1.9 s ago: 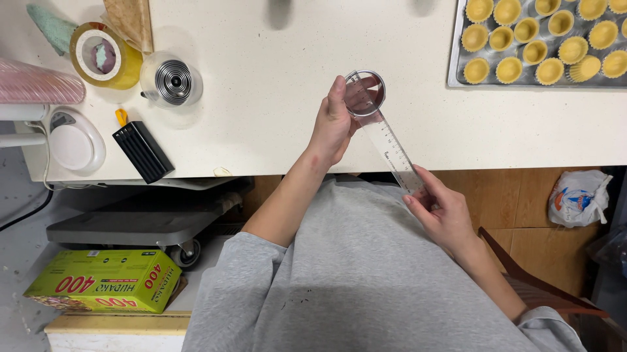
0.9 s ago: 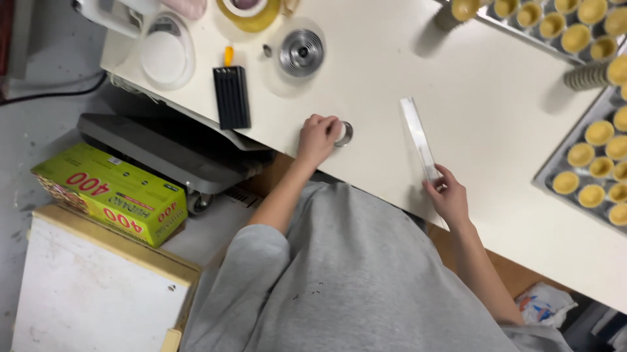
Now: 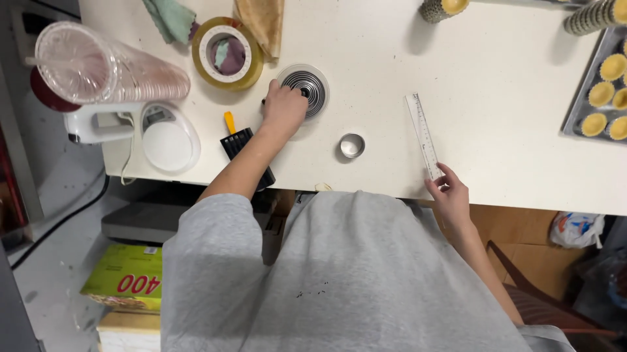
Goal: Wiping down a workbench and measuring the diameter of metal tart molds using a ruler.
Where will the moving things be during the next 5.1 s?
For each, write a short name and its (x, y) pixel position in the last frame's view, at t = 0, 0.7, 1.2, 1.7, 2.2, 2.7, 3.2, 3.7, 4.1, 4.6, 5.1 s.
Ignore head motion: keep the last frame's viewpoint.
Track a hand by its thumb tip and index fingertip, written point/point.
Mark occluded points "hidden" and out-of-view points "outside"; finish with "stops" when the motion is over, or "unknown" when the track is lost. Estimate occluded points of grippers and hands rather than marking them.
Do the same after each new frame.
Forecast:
clear plastic ruler: (426, 147) (429, 144) (472, 118) (552, 129) (552, 170) (550, 171) (551, 171) (552, 173) (554, 173) (552, 171) (545, 172)
larger metal ring cutter: hidden (302, 91) (393, 116) (525, 174) (553, 132) (569, 136) (579, 137) (584, 140) (584, 140) (575, 138) (564, 143)
left hand: (294, 106)/(294, 112) (294, 108)/(297, 107) (389, 135)/(387, 126) (530, 204)/(559, 142) (562, 155)/(568, 102) (580, 159)/(590, 107) (588, 162)/(593, 109) (592, 162)/(603, 111) (592, 161)/(602, 110) (584, 161)/(590, 112) (573, 165)/(571, 108)
right hand: (427, 182)/(437, 164) (432, 180)/(441, 162) (453, 177)/(464, 166) (533, 177)/(532, 161) (571, 222)/(585, 190) (573, 226)/(591, 194) (575, 228)/(592, 196) (577, 229)/(596, 194) (580, 230)/(596, 194) (577, 228)/(593, 193) (576, 226)/(591, 192)

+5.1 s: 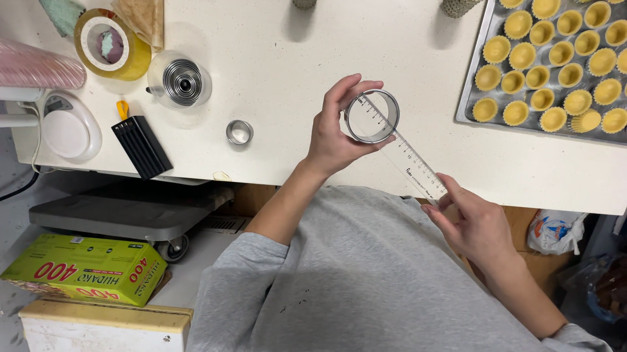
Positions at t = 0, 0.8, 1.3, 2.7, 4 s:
clear plastic ruler: (400, 154) (409, 141) (409, 140) (403, 150) (352, 137)
small metal ring cutter: (239, 132) (239, 132) (239, 132) (239, 132) (178, 81)
larger metal ring cutter: (371, 116) (328, 131) (328, 126) (334, 127) (338, 130)
left hand: (394, 141)/(359, 79) (341, 151)/(322, 108) (338, 143)/(330, 101) (334, 145)/(337, 108) (201, 95)/(180, 65)
right hand: (429, 210)/(440, 173) (418, 186)/(428, 163) (418, 187)/(428, 163) (412, 190)/(421, 168) (358, 172)/(371, 155)

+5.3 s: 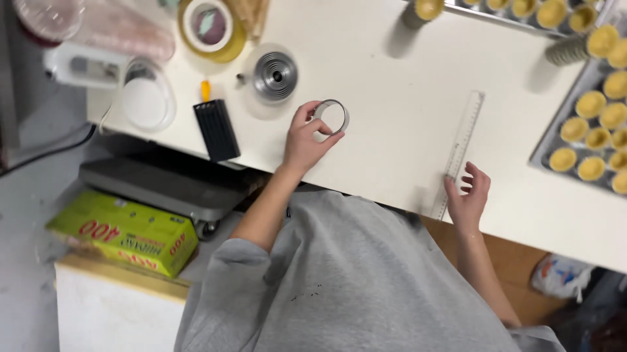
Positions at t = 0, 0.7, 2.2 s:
clear plastic ruler: (458, 154) (458, 146) outside
left hand: (342, 137)/(330, 133) (309, 150)/(298, 114) (278, 105)/(277, 85)
right hand: (444, 178)/(464, 163) (347, 108)/(347, 101) (331, 25)/(325, 3)

